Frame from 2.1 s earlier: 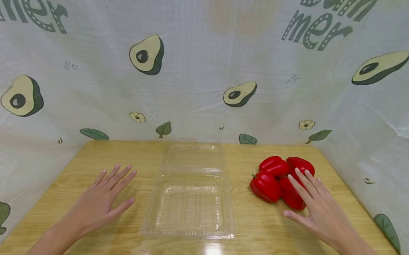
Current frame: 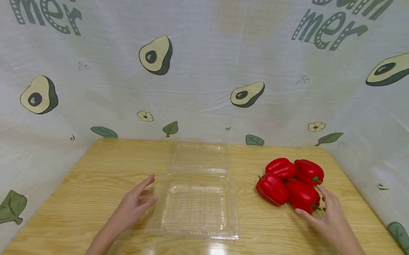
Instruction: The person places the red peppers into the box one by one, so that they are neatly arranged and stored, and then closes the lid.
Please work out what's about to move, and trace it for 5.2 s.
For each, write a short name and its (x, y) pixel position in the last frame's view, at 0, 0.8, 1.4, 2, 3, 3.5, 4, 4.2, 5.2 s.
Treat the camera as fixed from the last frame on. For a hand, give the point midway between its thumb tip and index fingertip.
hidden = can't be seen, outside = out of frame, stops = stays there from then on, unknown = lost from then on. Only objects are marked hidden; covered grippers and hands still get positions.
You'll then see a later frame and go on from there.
red bell pepper: (302, 196) (302, 196) (302, 195) (302, 195) (306, 193) (311, 190) (303, 183) (297, 181) (263, 173)
right hand: (313, 200) (316, 202) (315, 204) (316, 205) (323, 201) (328, 197) (320, 191) (315, 188) (273, 176)

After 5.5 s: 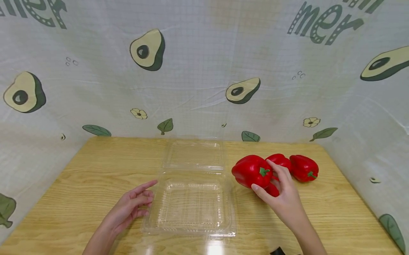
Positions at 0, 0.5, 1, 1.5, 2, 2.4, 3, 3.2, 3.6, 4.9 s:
red bell pepper: (252, 172) (239, 179) (226, 187) (213, 196) (203, 201) (195, 206) (188, 210) (186, 210) (183, 210) (179, 213)
right hand: (262, 174) (248, 181) (233, 190) (218, 200) (206, 204) (195, 208) (187, 212) (185, 212) (179, 212) (178, 216)

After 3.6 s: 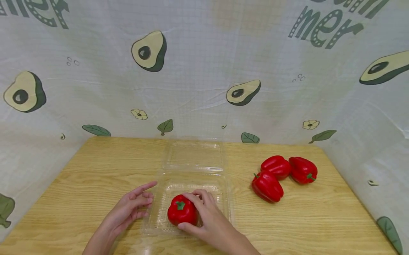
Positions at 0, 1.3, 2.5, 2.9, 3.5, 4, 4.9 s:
red bell pepper: (183, 211) (179, 213) (176, 214) stops
right hand: (179, 213) (179, 217) (176, 218) (171, 219) (171, 218) (171, 219) (182, 213)

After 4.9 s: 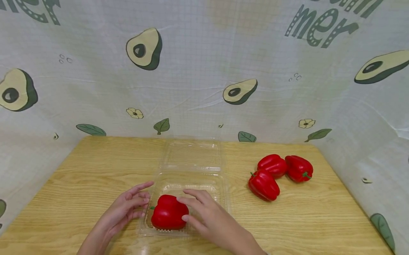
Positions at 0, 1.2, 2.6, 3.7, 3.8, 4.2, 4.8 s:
right hand: (179, 213) (216, 196) (264, 174) (265, 181) stops

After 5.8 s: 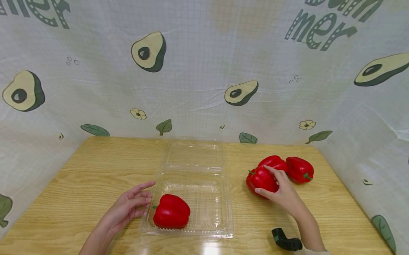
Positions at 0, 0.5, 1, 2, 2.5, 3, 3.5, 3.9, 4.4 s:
red bell pepper: (262, 182) (260, 181) (256, 179) (241, 184) (236, 187) (230, 191) (221, 198) (216, 201) (212, 205)
right hand: (263, 179) (261, 178) (256, 179) (240, 185) (234, 189) (228, 194) (217, 199) (211, 204) (205, 208)

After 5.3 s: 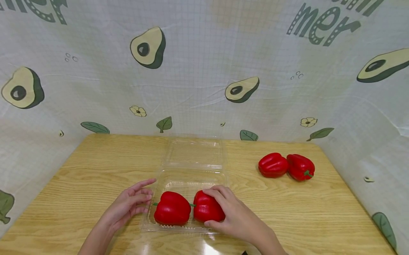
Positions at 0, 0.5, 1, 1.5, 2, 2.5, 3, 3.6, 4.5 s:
right hand: (204, 212) (203, 213) (202, 214) (203, 214) (203, 213) (206, 208) (225, 192) (261, 173) (295, 167)

